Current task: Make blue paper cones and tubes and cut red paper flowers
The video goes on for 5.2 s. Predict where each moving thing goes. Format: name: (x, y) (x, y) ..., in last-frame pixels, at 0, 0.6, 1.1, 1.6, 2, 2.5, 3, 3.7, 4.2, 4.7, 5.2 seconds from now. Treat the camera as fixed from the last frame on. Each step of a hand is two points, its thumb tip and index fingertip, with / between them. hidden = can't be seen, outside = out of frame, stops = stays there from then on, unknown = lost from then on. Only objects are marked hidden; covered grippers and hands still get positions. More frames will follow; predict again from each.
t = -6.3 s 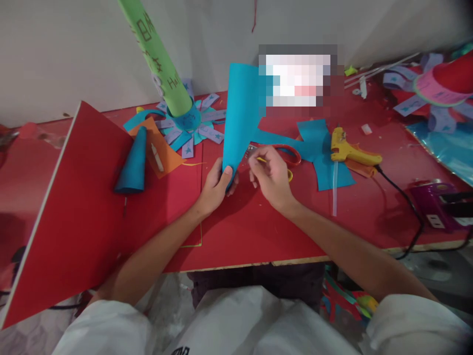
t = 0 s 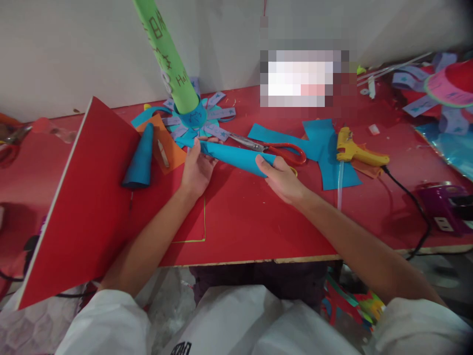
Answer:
long blue paper cone: (233, 157) (231, 159) (230, 159) (233, 156) (212, 172) (224, 188) (230, 194) (226, 191) (225, 190) (227, 191) (230, 191)
left hand: (198, 135)/(206, 140) (198, 136)/(206, 141) (196, 135)/(204, 141) (210, 144)/(211, 141) (197, 137)/(209, 147) (226, 152)/(235, 145) (236, 166)/(240, 146) (233, 158)/(237, 147) (232, 155)/(236, 148) (233, 159)/(238, 148) (236, 161)/(240, 148)

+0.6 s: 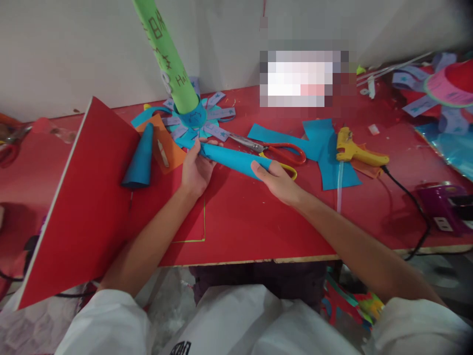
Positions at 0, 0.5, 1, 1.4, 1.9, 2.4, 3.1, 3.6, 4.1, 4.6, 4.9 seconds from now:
long blue paper cone: (231, 159) (230, 159) (232, 156) (211, 172) (224, 188) (229, 194) (226, 191) (224, 190) (226, 191) (230, 191) (230, 191)
left hand: (198, 136)/(205, 141) (196, 135)/(204, 141) (209, 144)/(210, 141) (197, 137)/(208, 147) (225, 152)/(234, 145) (236, 166)/(240, 146) (233, 158)/(237, 147) (231, 155)/(235, 148) (233, 159)/(238, 148) stops
right hand: (250, 159)/(260, 180) (238, 176)/(251, 184) (256, 152)/(250, 154) (287, 130)/(276, 151) (242, 172)/(238, 168) (240, 186)/(235, 189) (255, 163)/(257, 169) (249, 161)/(255, 168) (239, 173)/(243, 180) (240, 176)/(242, 180) (243, 178)/(242, 181)

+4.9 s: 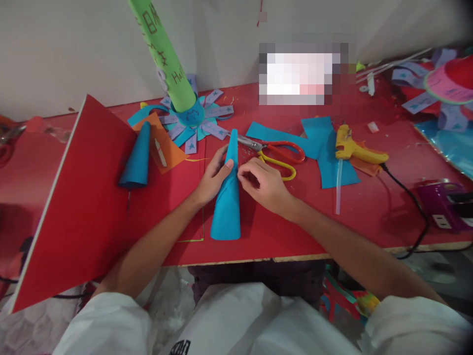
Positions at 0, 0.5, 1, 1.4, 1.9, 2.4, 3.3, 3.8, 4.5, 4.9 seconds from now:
long blue paper cone: (228, 190) (228, 190) (228, 190) (228, 190) (228, 190) (228, 191) (232, 178) (254, 150) (263, 155) (258, 154)
left hand: (233, 160)/(237, 146) (232, 161)/(237, 144) (231, 161)/(235, 144) (233, 161)/(237, 146) (233, 162)/(237, 146) (233, 161)/(236, 145) (217, 152)/(213, 130) (233, 171)/(234, 139) (233, 172)/(248, 155) (246, 180)/(247, 152)
right hand: (241, 177)/(241, 180) (243, 175)/(243, 179) (245, 169)/(248, 173) (240, 175)/(240, 179) (241, 177)/(241, 181) (247, 168)/(248, 172) (230, 178)/(229, 161) (248, 158)/(246, 150) (266, 146)/(260, 135) (257, 154)/(252, 142)

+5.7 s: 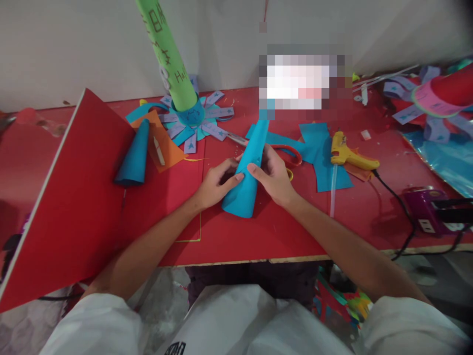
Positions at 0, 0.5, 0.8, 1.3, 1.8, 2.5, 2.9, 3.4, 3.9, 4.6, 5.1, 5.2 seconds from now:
long blue paper cone: (251, 166) (252, 169) (255, 166) (254, 168) (254, 172) (250, 168) (256, 168) (257, 173) (257, 173) (256, 177) (259, 175) (260, 171)
left hand: (245, 176)/(238, 176) (242, 174)/(229, 186) (237, 172)/(239, 176) (236, 176)/(241, 178) (233, 180)/(238, 181) (230, 171)/(231, 174) (231, 170)/(227, 178) (246, 178)/(243, 181) (244, 180)/(245, 180) (236, 184)/(242, 186) (240, 174)/(233, 186) (245, 176)/(241, 183)
right hand: (247, 165)/(246, 151) (246, 162)/(246, 153) (249, 159)/(252, 155) (245, 161)/(250, 154) (244, 162)/(248, 152) (244, 162)/(248, 147) (260, 150)/(251, 140) (248, 158)/(248, 152) (248, 157)/(248, 155) (243, 160)/(245, 154) (252, 154)/(245, 153) (257, 150)/(249, 148)

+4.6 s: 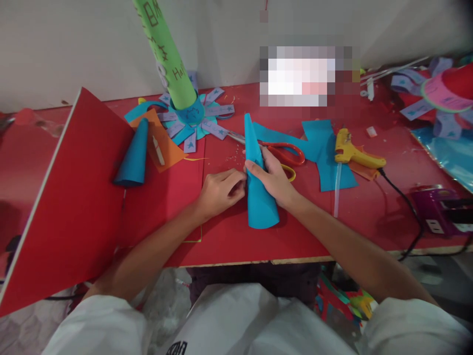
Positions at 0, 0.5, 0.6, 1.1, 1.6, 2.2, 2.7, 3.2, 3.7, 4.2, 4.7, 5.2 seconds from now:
left hand: (236, 184)/(243, 186) (241, 174)/(234, 186) (246, 176)/(242, 183) (248, 179)/(247, 175) (246, 177)/(245, 175) (245, 176)/(244, 179) (241, 177)/(244, 178) (234, 180)/(241, 181) (238, 177)/(237, 181) (241, 179)/(242, 182) (240, 181)/(243, 182) (237, 181)/(242, 183)
right hand: (244, 160)/(245, 153) (253, 154)/(246, 152) (258, 149)/(250, 147) (250, 156)/(240, 150) (252, 155)/(243, 154) (252, 155)/(245, 153) (250, 156)/(251, 159) stops

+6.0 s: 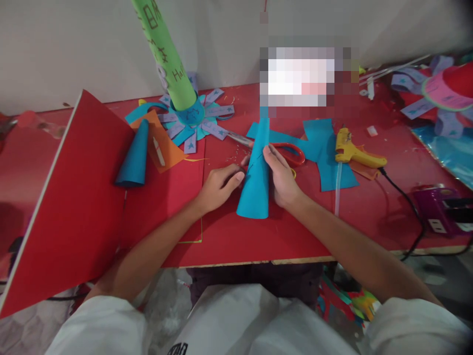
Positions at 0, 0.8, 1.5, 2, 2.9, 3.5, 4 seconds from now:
long blue paper cone: (258, 166) (256, 158) (255, 154) (242, 159) (239, 170) (240, 170) (235, 168)
left hand: (244, 175)/(243, 181) (242, 179)/(246, 159) (244, 176)/(246, 158) (240, 178)/(244, 160) (245, 177)/(242, 159) (246, 178)/(243, 160) (241, 172)/(240, 156)
right hand: (264, 145)/(253, 147) (250, 159)/(256, 148) (267, 145)/(256, 146) (251, 157)/(246, 156) (253, 162)/(251, 167) (257, 163)/(251, 168) (276, 151)/(272, 148)

